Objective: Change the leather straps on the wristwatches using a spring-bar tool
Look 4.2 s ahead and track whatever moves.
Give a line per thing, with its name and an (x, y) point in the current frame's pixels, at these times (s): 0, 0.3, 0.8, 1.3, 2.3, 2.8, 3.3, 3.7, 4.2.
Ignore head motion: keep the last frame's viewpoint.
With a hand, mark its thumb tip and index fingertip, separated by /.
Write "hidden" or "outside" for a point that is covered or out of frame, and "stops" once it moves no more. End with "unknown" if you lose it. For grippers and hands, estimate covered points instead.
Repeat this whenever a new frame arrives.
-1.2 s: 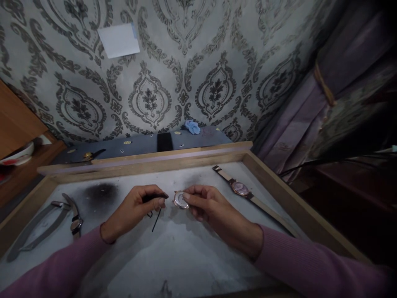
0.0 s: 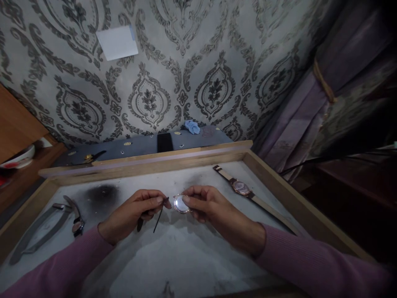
round metal watch case: (181, 204) (181, 205) (180, 210) (179, 212) (178, 213) (178, 215) (180, 217) (178, 222) (178, 224)
dark brown leather strap piece: (153, 209) (154, 211) (153, 215) (153, 215) (155, 215) (156, 215) (158, 216) (158, 219) (158, 220)
left hand: (167, 198)/(169, 209) (168, 206)/(171, 214) (169, 212)/(170, 219) (169, 211)/(170, 218) (169, 210)/(169, 218) (173, 212)/(170, 218) (173, 214)/(170, 222) (173, 218)/(168, 229) (174, 220)/(173, 227)
right hand: (179, 198)/(181, 202) (180, 199)/(180, 204) (179, 204)/(177, 206) (178, 204)/(177, 207) (175, 207)/(177, 209) (176, 209)/(178, 213) (176, 213)/(176, 218) (176, 218)/(177, 223) (175, 219)/(176, 223)

